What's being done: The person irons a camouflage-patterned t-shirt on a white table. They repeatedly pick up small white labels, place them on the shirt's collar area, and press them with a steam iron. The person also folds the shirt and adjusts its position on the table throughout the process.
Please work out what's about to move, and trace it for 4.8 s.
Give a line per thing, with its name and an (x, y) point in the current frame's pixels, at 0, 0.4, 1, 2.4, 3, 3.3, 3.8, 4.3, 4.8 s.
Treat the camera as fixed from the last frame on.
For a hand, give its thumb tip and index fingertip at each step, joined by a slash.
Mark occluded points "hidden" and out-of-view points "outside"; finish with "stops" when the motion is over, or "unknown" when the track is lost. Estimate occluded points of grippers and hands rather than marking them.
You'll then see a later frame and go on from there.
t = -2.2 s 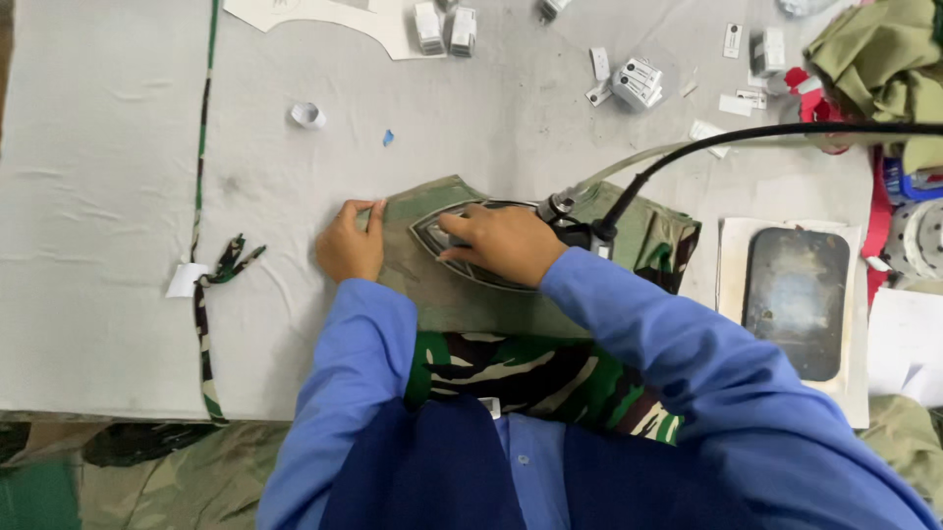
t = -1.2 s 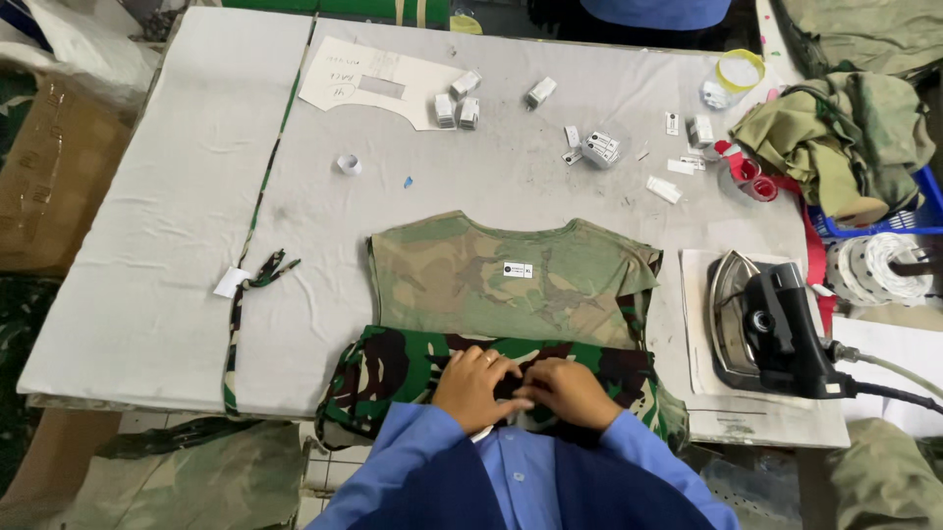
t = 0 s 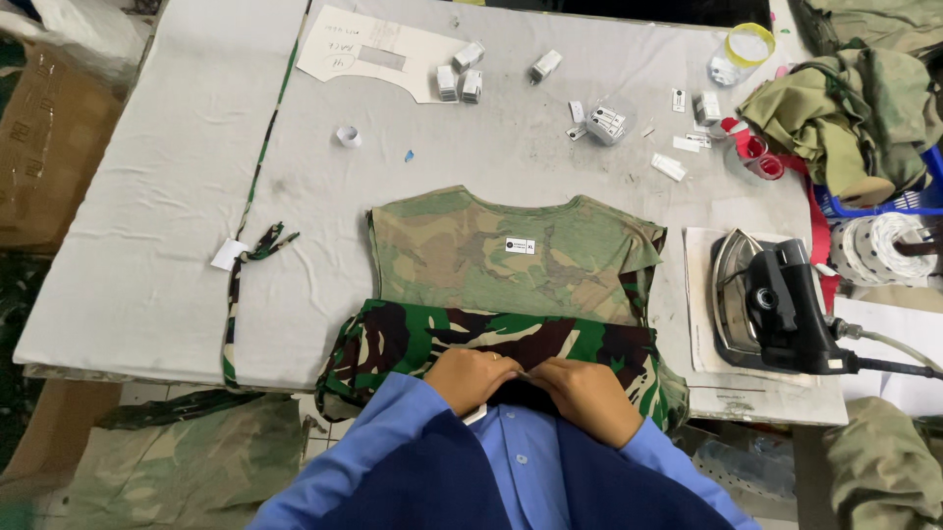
black steam iron: (771, 305) (771, 305) (771, 305) (771, 305) (771, 305) (771, 305) (771, 305) (771, 305) (757, 285)
camouflage t-shirt: (501, 350) (508, 348) (517, 277) (512, 263) stops
small white label: hidden hidden hidden (620, 122) (518, 243) stops
left hand: (516, 375)/(515, 371) (517, 349)/(516, 339) (420, 224)/(418, 218) (490, 261)/(481, 223) (503, 238)/(459, 197) (504, 243)/(458, 195) (506, 243)/(460, 194) (509, 243)/(467, 196) (405, 213)/(389, 204)
right hand: (531, 382)/(532, 379) (537, 370)/(536, 351) (630, 233)/(634, 227) (613, 120)/(616, 114) (530, 248)/(555, 236) (527, 251)/(555, 240) (527, 251)/(555, 238) (534, 248)/(558, 237) (753, 236)/(777, 231)

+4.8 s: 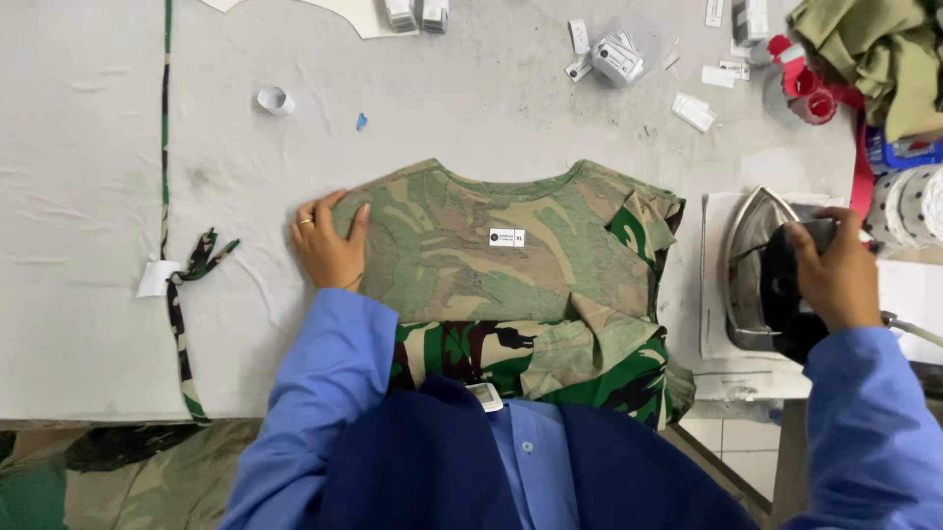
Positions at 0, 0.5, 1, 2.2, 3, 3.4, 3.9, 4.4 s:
black steam iron: (784, 275) (490, 237) (789, 283) (808, 289) stops
camouflage t-shirt: (494, 356) (494, 356) (494, 356) (505, 251) stops
small white label: hidden hidden hidden hidden hidden (623, 51) (624, 45) (528, 208)
left hand: (364, 206)/(342, 194) (347, 207)/(341, 203) (375, 229)/(342, 202) (395, 209)/(381, 202) (423, 178)/(393, 142) (455, 222)/(418, 173) (451, 219)/(418, 172) (441, 244)/(419, 194)
right hand: (794, 227)/(823, 218) (427, 257)/(430, 217) (804, 222)/(838, 222) (608, 203)/(622, 200) (616, 198)/(641, 174) (631, 54)/(629, 53) (637, 53)/(634, 47) (542, 211)/(542, 214)

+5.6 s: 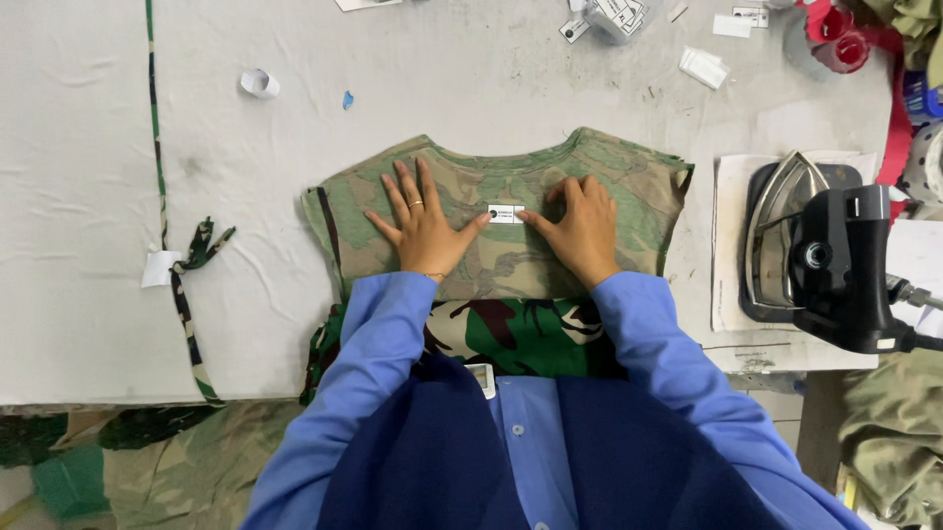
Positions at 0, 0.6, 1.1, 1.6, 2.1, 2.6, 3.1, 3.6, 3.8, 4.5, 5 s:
black steam iron: (825, 255) (825, 255) (825, 255) (825, 255) (814, 246) (484, 212) (804, 242) (833, 250) stops
camouflage t-shirt: (508, 337) (508, 337) (508, 337) (508, 337) (508, 337) (508, 337) (508, 337) (492, 363) (492, 363) (507, 347) (507, 231)
left hand: (488, 221)/(421, 164) (488, 223)/(424, 164) (489, 226)/(425, 167) (494, 225)/(431, 166) (370, 187)/(340, 165) (351, 181)/(351, 178) (349, 180)/(347, 179) (527, 359)/(516, 343) (520, 372)/(509, 355) (419, 324)/(425, 323) (390, 188)/(374, 181)
right hand: (521, 219)/(556, 203) (522, 220)/(555, 207) (523, 220)/(558, 208) (523, 218)/(560, 208) (841, 186)/(896, 169) (423, 250)/(432, 207) (807, 178)/(840, 178) (524, 375)/(535, 366) (529, 360)/(537, 355) (588, 335)/(587, 316) (635, 175)/(642, 169)

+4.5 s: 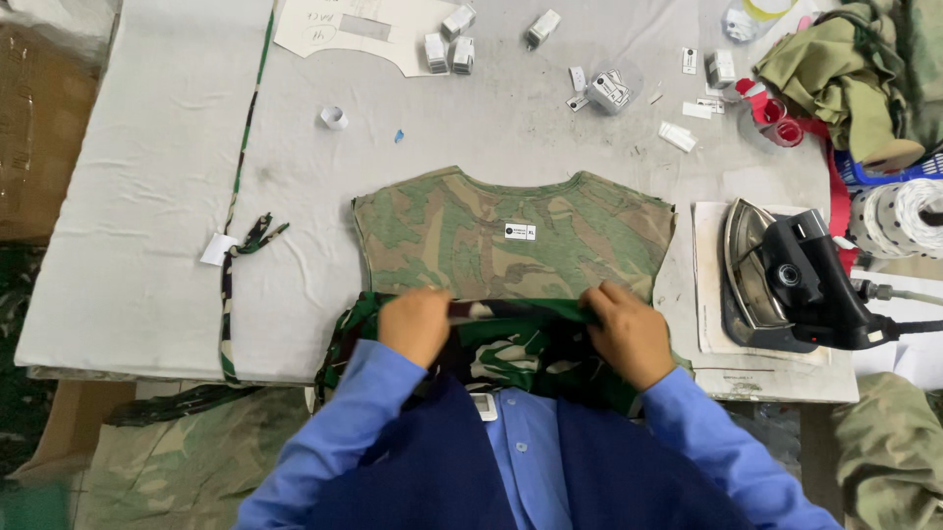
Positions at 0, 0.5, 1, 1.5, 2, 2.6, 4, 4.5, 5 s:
black steam iron: (793, 277) (793, 277) (793, 277) (793, 277) (793, 277) (793, 277) (793, 277) (758, 256) (509, 212)
camouflage t-shirt: (516, 336) (520, 247) (519, 249) (512, 244) stops
small white label: hidden hidden hidden hidden (608, 87) (524, 231) stops
left hand: (440, 308)/(444, 311) (428, 199)/(414, 196) (429, 192)/(413, 191) (451, 221)/(431, 186) (480, 232)/(467, 190) (451, 213)/(413, 180) (500, 224)/(453, 184) (405, 194)/(392, 188) (392, 193)/(388, 196)
right hand: (588, 330)/(587, 308) (627, 210)/(633, 208) (623, 202)/(637, 203) (576, 203)/(588, 161) (606, 98)/(615, 99) (532, 242)/(553, 231) (545, 232)/(570, 220) (743, 217)/(779, 222) (465, 237)/(484, 204)

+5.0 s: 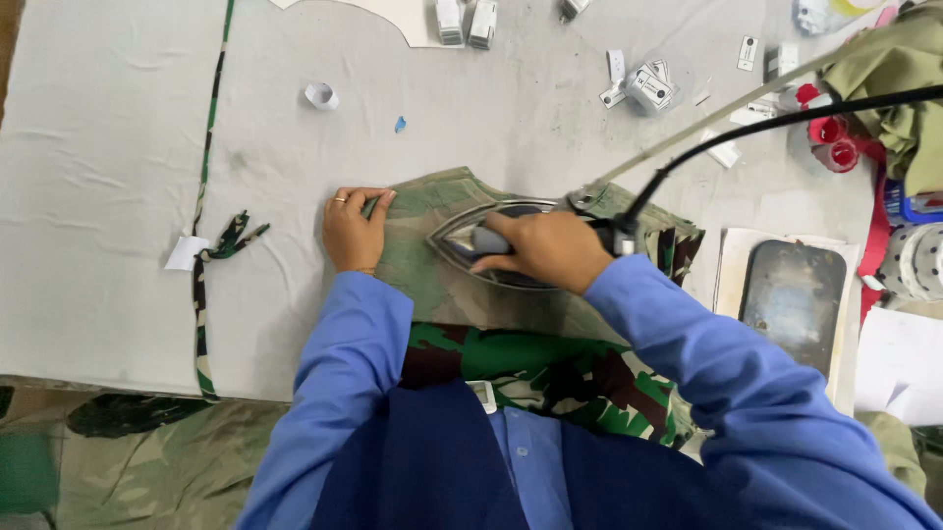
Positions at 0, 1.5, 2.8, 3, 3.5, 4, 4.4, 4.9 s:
black steam iron: (528, 244) (819, 320) stops
camouflage t-shirt: (533, 374) (498, 402) (517, 375) (511, 388) (525, 280) (523, 273) (531, 266) (523, 264)
left hand: (389, 195)/(384, 198) (477, 368)/(487, 345) (443, 389)/(462, 385) (432, 387)/(433, 386) (407, 237)/(400, 230) (419, 199)/(412, 193) (498, 228)/(491, 180) (625, 289)/(612, 255)
right hand: (476, 273)/(498, 230) (502, 429)/(514, 405) (578, 414)/(573, 397) (638, 414)/(617, 381) (675, 263)/(674, 239) (649, 228)/(659, 226) (612, 244)/(652, 206) (673, 98)/(674, 88)

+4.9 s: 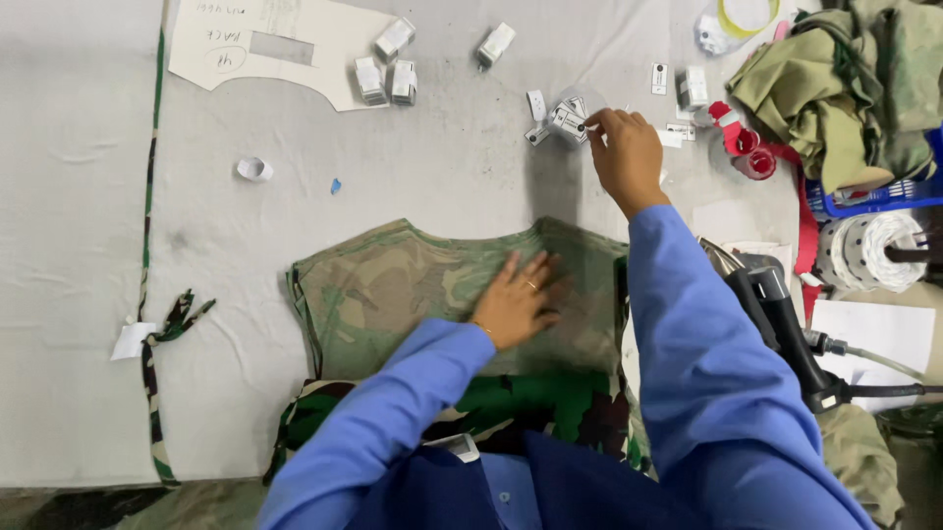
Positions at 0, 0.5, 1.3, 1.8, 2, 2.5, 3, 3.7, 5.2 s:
black steam iron: (769, 324) (769, 324) (769, 324) (769, 324) (769, 324) (769, 324) (769, 324) (745, 323) (778, 354)
camouflage t-shirt: (494, 408) (494, 408) (494, 408) (494, 408) (494, 408) (494, 408) (494, 408) (494, 408) (473, 418)
small white label: hidden (570, 112) (605, 223) (521, 279) (479, 307) (481, 295) stops
left hand: (568, 324)/(556, 289) (592, 360)/(604, 313) (409, 295)/(398, 249) (397, 266)/(361, 231) (444, 302)/(412, 257) (464, 304)/(400, 257) (463, 301)/(399, 255) (362, 272)/(327, 247) (443, 376)/(437, 359)
right hand: (591, 135)/(590, 127) (575, 127)/(574, 109) (612, 215)/(621, 212) (520, 273)/(534, 267) (480, 301)/(498, 289) (486, 297)/(521, 284) (494, 299)/(527, 288) (745, 279)/(786, 275) (497, 444)/(502, 425)

